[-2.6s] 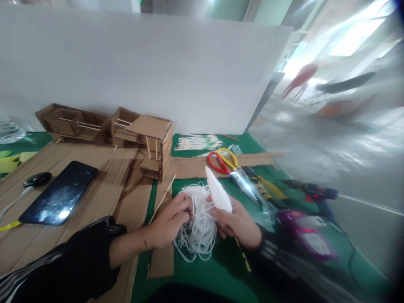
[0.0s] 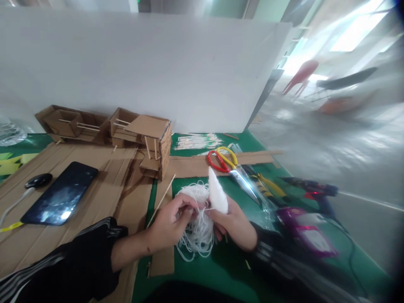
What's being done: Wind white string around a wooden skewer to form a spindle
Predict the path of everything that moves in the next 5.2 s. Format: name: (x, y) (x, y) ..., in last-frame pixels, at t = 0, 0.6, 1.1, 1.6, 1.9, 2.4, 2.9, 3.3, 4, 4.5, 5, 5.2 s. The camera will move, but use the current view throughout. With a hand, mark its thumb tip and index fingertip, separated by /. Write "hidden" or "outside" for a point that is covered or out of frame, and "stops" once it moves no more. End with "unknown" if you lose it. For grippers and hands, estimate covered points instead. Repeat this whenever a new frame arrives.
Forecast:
skewer spindle wound with white string: (217, 194) (214, 197) (217, 195) (218, 195) (220, 195) (215, 197) (206, 203) (199, 199) (188, 193) (171, 189) (187, 190) (187, 184)
loose bundle of white string: (197, 227) (197, 233) (198, 226) (198, 226) (199, 226) (198, 230) (195, 232) (195, 232) (195, 232) (176, 231) (180, 232) (180, 229)
left hand: (192, 209)/(198, 208) (200, 220)/(204, 217) (192, 216)/(190, 218) (198, 219)/(185, 220) (198, 223)/(185, 217) (197, 210)/(182, 203) (203, 207)/(199, 197) (199, 194)/(189, 195) (181, 199)/(182, 191) (152, 201)/(161, 180) (176, 205)/(182, 175) (181, 197)/(186, 173)
right hand: (204, 209)/(208, 201) (203, 214)/(206, 206) (205, 209)/(208, 202) (206, 209)/(210, 202) (207, 210)/(212, 205) (219, 206)/(214, 192) (210, 210)/(201, 202) (193, 212)/(195, 195) (224, 187)/(209, 181) (240, 197)/(225, 176) (228, 189)/(219, 190) (227, 187)/(218, 185)

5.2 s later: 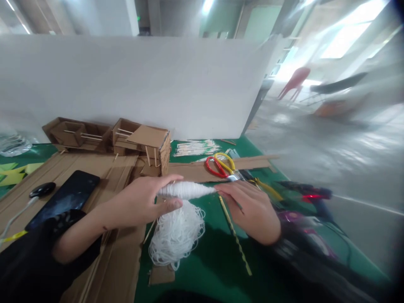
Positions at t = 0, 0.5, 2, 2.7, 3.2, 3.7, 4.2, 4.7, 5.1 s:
skewer spindle wound with white string: (184, 190) (193, 183) (181, 185) (179, 189) (178, 190) (174, 192) (170, 197) (173, 206) (174, 211)
loose bundle of white string: (177, 233) (179, 231) (177, 227) (178, 224) (183, 226) (185, 231) (181, 232) (192, 230) (190, 234)
left hand: (179, 202)/(183, 179) (179, 188)/(182, 180) (181, 190)/(186, 177) (185, 200)/(186, 185) (187, 203)/(185, 185) (188, 203)/(185, 186) (190, 201)/(181, 187) (191, 212)/(184, 196) (192, 216)/(186, 198)
right hand: (222, 192)/(214, 190) (233, 184)/(225, 182) (220, 193)/(215, 201) (217, 198)/(215, 203) (216, 199)/(215, 214) (215, 200)/(213, 212) (189, 227)/(190, 219) (210, 233)/(211, 228) (199, 231)/(196, 227)

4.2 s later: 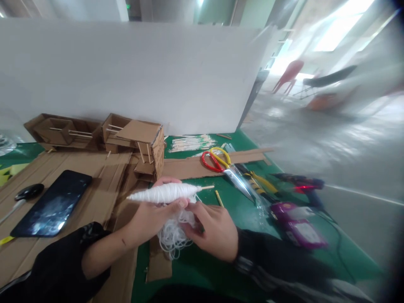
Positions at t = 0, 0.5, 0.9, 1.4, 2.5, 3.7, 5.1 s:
skewer spindle wound with white string: (165, 194) (169, 203) (170, 208) (167, 207) (175, 210) (175, 208) hidden
loose bundle of white string: (177, 229) (188, 227) (186, 231) (189, 228) (187, 230) (186, 227) (191, 227)
left hand: (185, 198)/(176, 183) (187, 208)/(180, 192) (188, 212)/(181, 195) (186, 210)/(180, 196) (187, 214)/(184, 201) (185, 211)/(180, 196) unknown
right hand: (185, 223)/(186, 215) (206, 228)/(208, 223) (195, 227)/(193, 223) (198, 220)/(196, 220) (195, 222)/(193, 223) (197, 238)/(197, 240) (201, 219)/(198, 221)

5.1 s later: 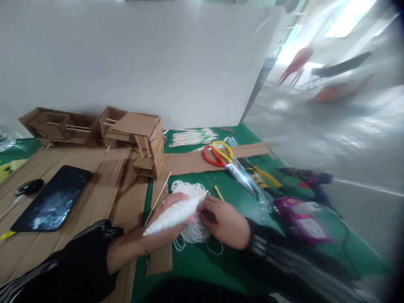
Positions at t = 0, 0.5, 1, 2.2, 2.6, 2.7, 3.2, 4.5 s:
skewer spindle wound with white string: hidden (179, 211) (176, 211) (184, 182) (184, 183) (186, 183) (192, 177) (191, 176)
right hand: (201, 214)/(199, 216) (201, 205)/(200, 212) (201, 212)/(203, 218) (204, 199)/(202, 207) (201, 201)/(204, 208) (202, 200)/(204, 208) (205, 196)/(209, 204) (206, 195)/(209, 204)

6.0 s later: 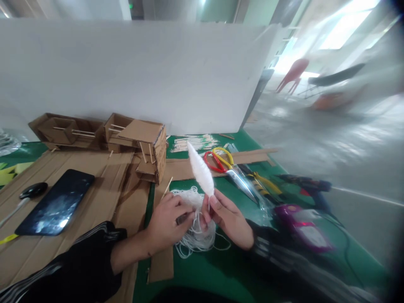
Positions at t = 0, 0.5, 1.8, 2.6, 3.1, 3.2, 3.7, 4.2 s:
left hand: (193, 214)/(194, 218) (194, 209)/(195, 214) (184, 200)/(192, 208) (198, 229)/(195, 213) (199, 232)/(193, 206) (198, 229)/(195, 214) (181, 206)/(182, 208) (190, 218)/(193, 218)
right hand: (210, 195)/(209, 208) (210, 195)/(208, 207) (211, 196)/(210, 209) (220, 199)/(213, 210) stops

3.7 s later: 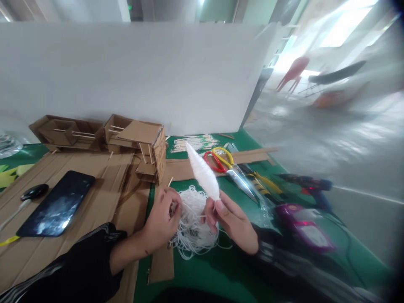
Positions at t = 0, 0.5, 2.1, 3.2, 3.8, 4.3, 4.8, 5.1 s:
skewer spindle wound with white string: (205, 174) (204, 174) (193, 186) hidden (190, 135) hidden hidden hidden
loose bundle of white string: (195, 223) (197, 227) (200, 224) hidden (195, 141) (199, 133) stops
cardboard model with skewer rails and a flat roof: (146, 151) (146, 151) (146, 151) (146, 151) (147, 154) (154, 159) (174, 190) (179, 196)
left hand: (181, 206)/(182, 208) (190, 218)/(193, 218) (195, 232)/(193, 201) (196, 186)/(189, 163) (144, 149)/(149, 150) (151, 146)/(157, 151) (175, 159)/(175, 167) (186, 169)/(183, 175)

